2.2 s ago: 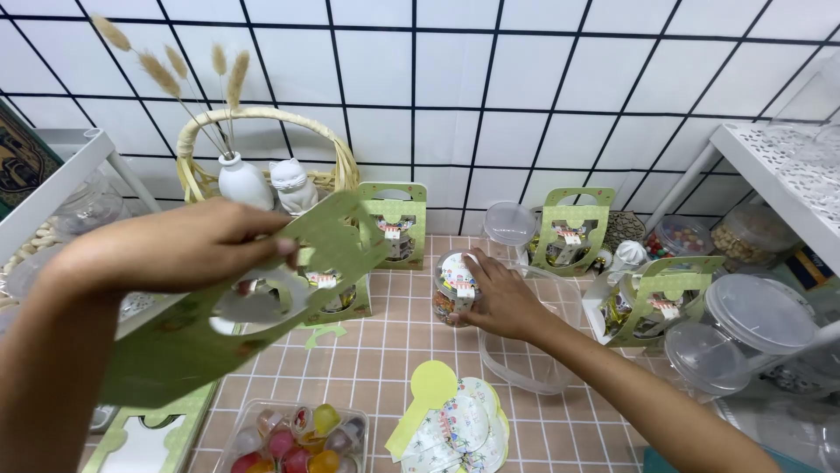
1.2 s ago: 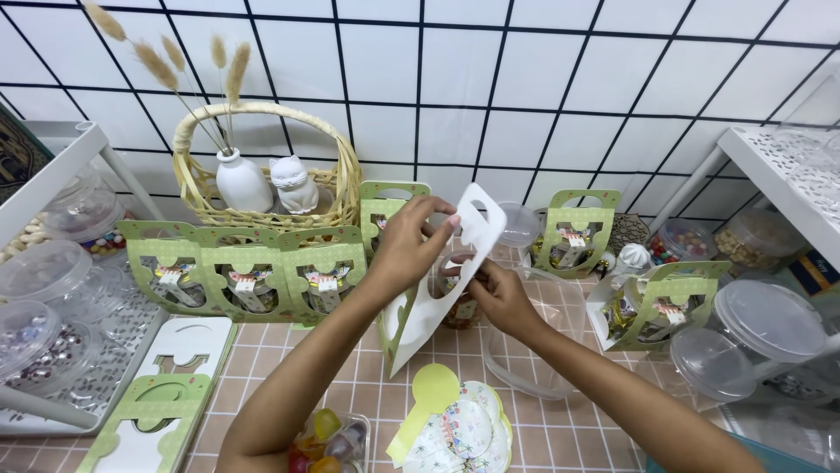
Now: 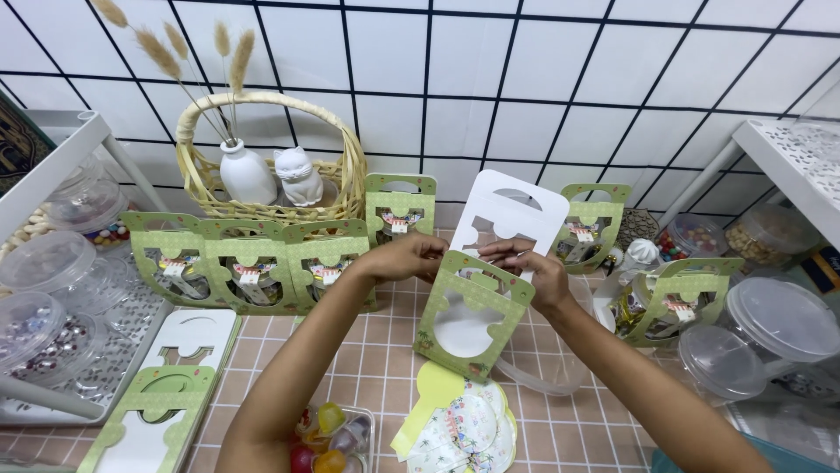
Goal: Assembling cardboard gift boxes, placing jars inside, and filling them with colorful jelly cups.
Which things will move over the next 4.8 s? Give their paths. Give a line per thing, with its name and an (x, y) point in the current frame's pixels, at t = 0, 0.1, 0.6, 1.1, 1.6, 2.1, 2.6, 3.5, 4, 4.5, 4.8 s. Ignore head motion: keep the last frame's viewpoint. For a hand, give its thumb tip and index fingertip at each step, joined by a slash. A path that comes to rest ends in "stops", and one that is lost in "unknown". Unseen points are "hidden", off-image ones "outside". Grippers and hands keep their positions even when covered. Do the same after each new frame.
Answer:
green cardboard gift box: (483, 289) (486, 289) (496, 264) (455, 190) (459, 194) (463, 204) (473, 223) (481, 228) (466, 256) stops
clear snack jar with sticker lid: hidden hidden hidden (465, 298) (473, 291) (500, 274) (515, 275) (510, 283) stops
left hand: (450, 266)/(459, 263) (450, 277)/(462, 270) (446, 276)/(457, 274) (420, 208)/(430, 202) (420, 211)/(431, 204) (423, 221)/(430, 209) (438, 240)/(442, 219) (440, 244)/(436, 227) (441, 233)/(436, 218) (444, 257)/(435, 209) (441, 263)/(432, 204)
right hand: (516, 262)/(486, 249) (519, 256)/(491, 248) (546, 235)/(518, 221) (464, 303)/(473, 242) (472, 299)/(476, 242) (495, 291)/(502, 234) (508, 275)/(514, 244) (480, 291)/(498, 222) (467, 290)/(502, 210) (485, 263)/(502, 213) (488, 255)/(495, 222)

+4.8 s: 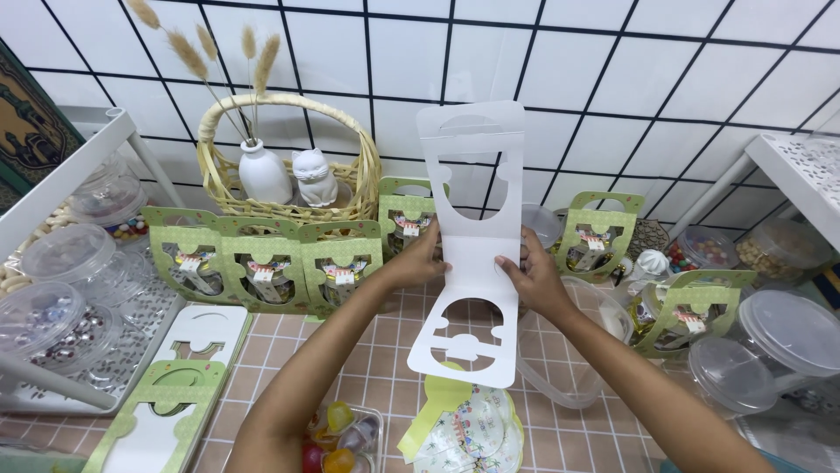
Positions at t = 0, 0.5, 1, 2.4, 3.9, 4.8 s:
green cardboard gift box: (476, 256) (487, 259) (484, 302) (484, 256) (479, 250) (483, 262)
left hand: (451, 265)/(444, 207) (458, 243)/(463, 219) (445, 244)/(471, 236) (473, 237)/(465, 234) (464, 229)/(460, 238) (474, 249)/(465, 231)
right hand: (499, 258)/(506, 226) (508, 247)/(506, 232) (510, 258)/(495, 248) (521, 220)/(497, 237) (521, 253)/(509, 240) (509, 276)/(513, 255)

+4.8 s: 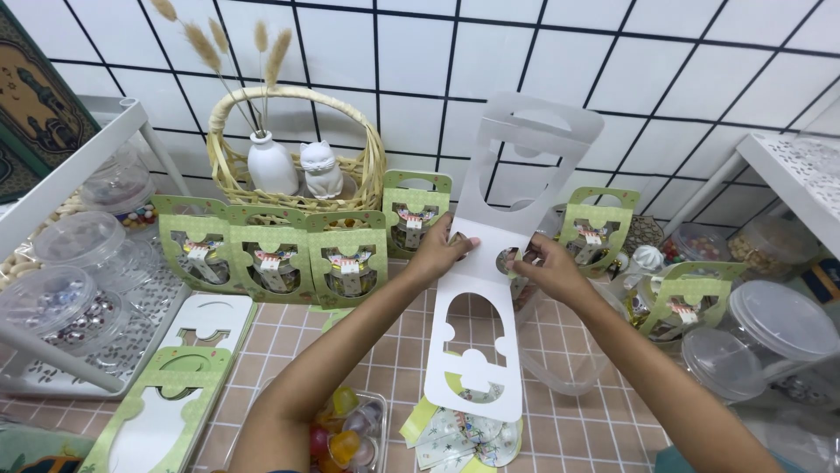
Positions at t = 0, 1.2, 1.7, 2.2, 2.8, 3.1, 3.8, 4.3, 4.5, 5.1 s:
green cardboard gift box: (483, 252) (483, 244) (471, 251) (463, 228) (465, 256) (457, 278) (463, 261) (473, 268) (478, 268) (492, 273)
clear snack jar with sticker lid: (521, 276) (521, 276) (521, 276) (515, 274) (509, 271) (508, 269) (510, 267) (522, 267) (534, 245) (492, 271)
left hand: (475, 239)/(466, 222) (448, 247)/(452, 229) (442, 257)/(439, 237) (435, 244)/(433, 223) (435, 264)/(431, 242) (436, 269)/(427, 252) (437, 285)/(425, 265) (446, 283)/(433, 270) (460, 286)/(452, 276) (463, 277)/(462, 272)
right hand: (509, 265)/(512, 245) (522, 260)/(519, 234) (504, 269)/(503, 246) (497, 232)/(498, 222) (489, 277)/(498, 247) (497, 295)/(504, 244) (509, 294)/(518, 235) (522, 301)/(530, 239) (530, 280)/(546, 213) (495, 299)/(498, 235)

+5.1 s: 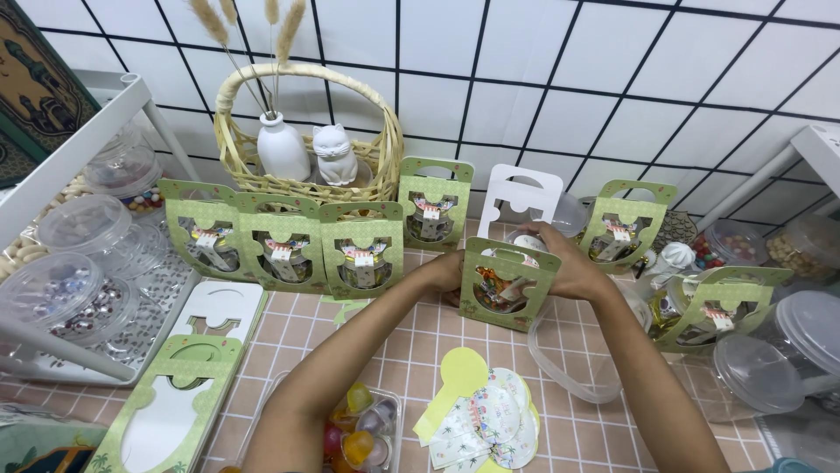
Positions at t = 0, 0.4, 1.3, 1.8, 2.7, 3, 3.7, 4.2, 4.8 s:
left hand: (479, 270)/(477, 264) (467, 288)/(472, 274) (480, 239)/(484, 233) (486, 222)/(486, 220) (503, 231)/(502, 196) (511, 246)/(506, 220) (510, 263)/(515, 243) stops
right hand: (514, 298)/(520, 230) (499, 312)/(497, 243) (539, 286)/(534, 269) (539, 282)/(541, 258) (552, 243)/(547, 245) (548, 251)/(545, 241) (529, 278)/(527, 249) (528, 272)/(528, 252) (527, 270)/(525, 251)

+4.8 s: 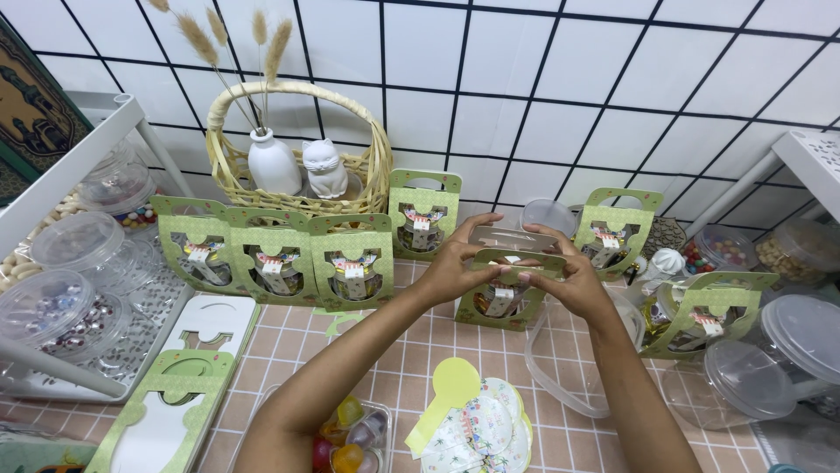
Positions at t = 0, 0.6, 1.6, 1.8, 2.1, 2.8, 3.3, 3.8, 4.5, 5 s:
left hand: (504, 269)/(507, 261) (486, 237)/(486, 220) (493, 263)/(499, 249) (491, 265)/(500, 252) (489, 267)/(496, 253) (490, 261)/(496, 253) (483, 234)/(482, 245) (480, 232)/(482, 245) (482, 282)/(512, 257) (477, 269)/(504, 272)
right hand: (519, 281)/(517, 263) (553, 254)/(553, 230) (527, 274)/(524, 254) (527, 273)/(524, 254) (528, 274)/(525, 257) (530, 275)/(529, 259) (548, 243)/(543, 249) (548, 246)/(546, 256) (544, 292)/(530, 259) (546, 286)/(533, 274)

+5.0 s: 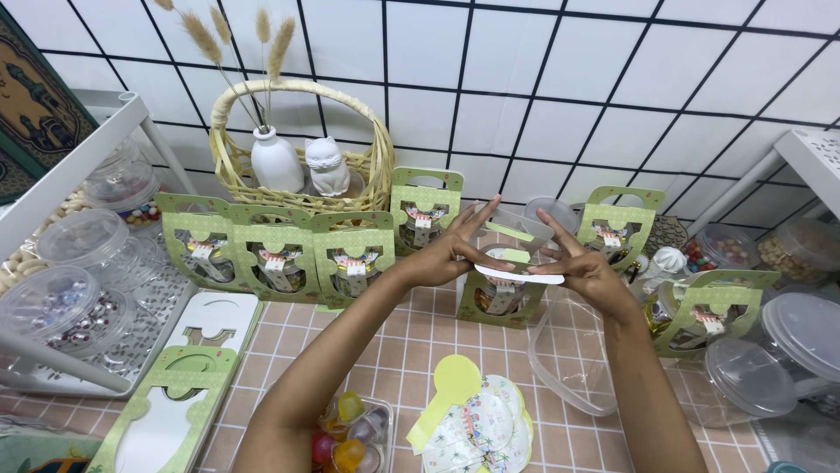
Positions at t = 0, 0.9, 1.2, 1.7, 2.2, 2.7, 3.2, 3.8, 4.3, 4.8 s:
left hand: (479, 266)/(506, 268) (499, 262)/(498, 212) (494, 261)/(500, 241) (496, 264)/(499, 249) (500, 261)/(500, 245) (498, 261)/(499, 243) (493, 259)/(493, 235) (490, 253)/(483, 244) (488, 237)/(477, 248) (485, 240)/(485, 238)
right hand: (547, 282)/(534, 270) (537, 275)/(544, 229) (530, 275)/(529, 256) (529, 274)/(526, 258) (526, 267)/(526, 256) (526, 265)/(527, 243) (526, 267)/(527, 241) (533, 262)/(540, 244) (551, 243)/(550, 259) (547, 260)/(548, 248)

